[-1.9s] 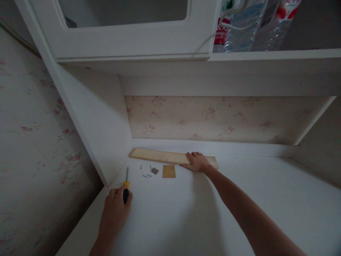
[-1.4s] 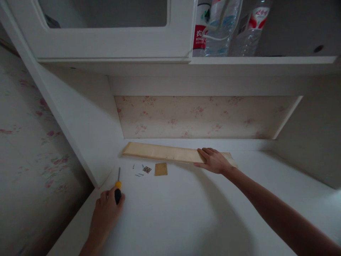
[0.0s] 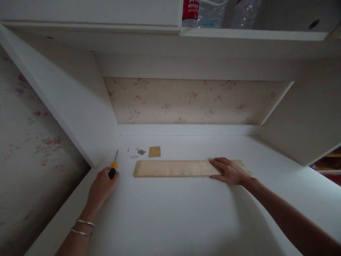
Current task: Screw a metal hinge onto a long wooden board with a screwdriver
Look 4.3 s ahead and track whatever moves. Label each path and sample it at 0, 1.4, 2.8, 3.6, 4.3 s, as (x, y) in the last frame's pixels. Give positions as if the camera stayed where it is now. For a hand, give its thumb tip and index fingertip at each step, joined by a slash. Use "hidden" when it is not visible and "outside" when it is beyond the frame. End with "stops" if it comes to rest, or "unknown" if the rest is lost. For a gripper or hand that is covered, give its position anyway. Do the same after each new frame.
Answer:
small square wooden piece: (155, 151) (153, 149) (192, 196) stops
left hand: (117, 171)/(111, 169) (137, 180)/(140, 179) (143, 160)/(140, 158) (145, 152)/(143, 149) (146, 154)/(143, 147)
right hand: (214, 176)/(211, 161) (154, 155)/(155, 142) (199, 207)/(197, 189) (200, 195)/(199, 188) (200, 195)/(200, 188)

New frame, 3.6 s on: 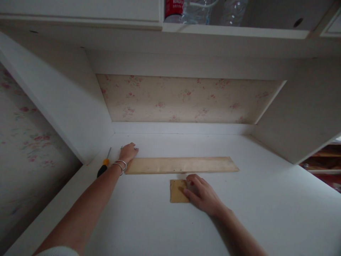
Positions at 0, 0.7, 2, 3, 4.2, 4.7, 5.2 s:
small metal hinge: hidden hidden (134, 150) hidden (135, 148) (148, 162) (164, 175)
left hand: (137, 149)/(135, 146) (138, 151)/(136, 145) (136, 149)/(131, 149) (135, 154)/(133, 149) (136, 151)/(137, 151) (146, 160)/(143, 158) (161, 175)/(158, 173)
right hand: (186, 190)/(186, 184) (186, 190)/(186, 184) (186, 192)/(186, 186) (187, 191)/(185, 185) (186, 191)/(184, 185) (179, 182)/(177, 183) (168, 175)/(171, 170)

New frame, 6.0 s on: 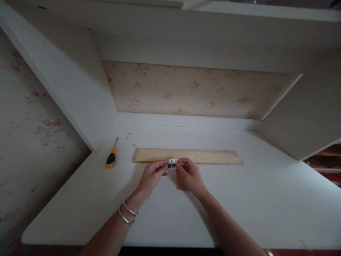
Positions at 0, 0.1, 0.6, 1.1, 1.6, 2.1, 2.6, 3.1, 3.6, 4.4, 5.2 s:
small metal hinge: (172, 164) (172, 163) (172, 163) (172, 164) (172, 165) (172, 169) (171, 167) (172, 167) (184, 165) (183, 161) (182, 161)
left hand: (169, 166)/(171, 161) (169, 166)/(170, 161) (167, 166)/(169, 161) (168, 167)/(170, 161) (169, 164)/(168, 174) (169, 164)/(168, 174) (167, 163)/(171, 164) (171, 169)/(169, 159) (180, 164)/(179, 162) (181, 163)/(180, 168) (180, 163)/(180, 169)
right hand: (177, 165)/(178, 163) (177, 165)/(178, 163) (177, 165)/(178, 163) (177, 165)/(177, 164) (177, 164)/(174, 169) (176, 165)/(179, 176) (177, 164)/(175, 169) (177, 166)/(175, 166) (190, 163)/(187, 162) (188, 162)/(186, 161) (187, 163)/(185, 161)

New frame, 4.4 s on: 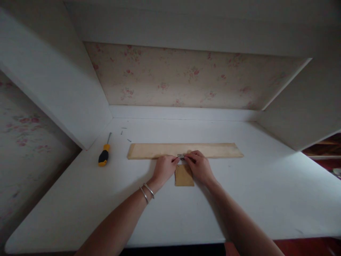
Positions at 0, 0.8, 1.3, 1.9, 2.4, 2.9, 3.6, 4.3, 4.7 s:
left hand: (179, 159)/(178, 163) (178, 159)/(178, 165) (178, 159)/(178, 164) (178, 159)/(178, 164) (177, 159)/(177, 161) (179, 159)/(179, 154) (179, 159)/(180, 156) stops

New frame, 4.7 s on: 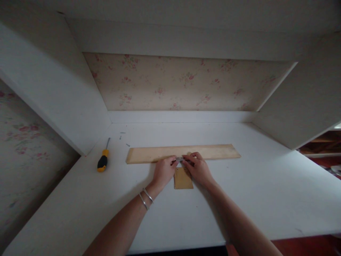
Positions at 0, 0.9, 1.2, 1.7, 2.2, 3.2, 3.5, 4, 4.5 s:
left hand: (178, 162)/(179, 160) (148, 166)/(150, 169) (176, 168)/(176, 170) (178, 163)/(178, 167) (177, 163)/(176, 162) stops
right hand: (185, 161)/(183, 156) (188, 164)/(186, 164) (187, 165)/(184, 166) (187, 158)/(186, 162) (185, 155)/(183, 158) (186, 160)/(183, 157) (185, 161)/(183, 159) (186, 160)/(183, 158) (187, 161)/(185, 156)

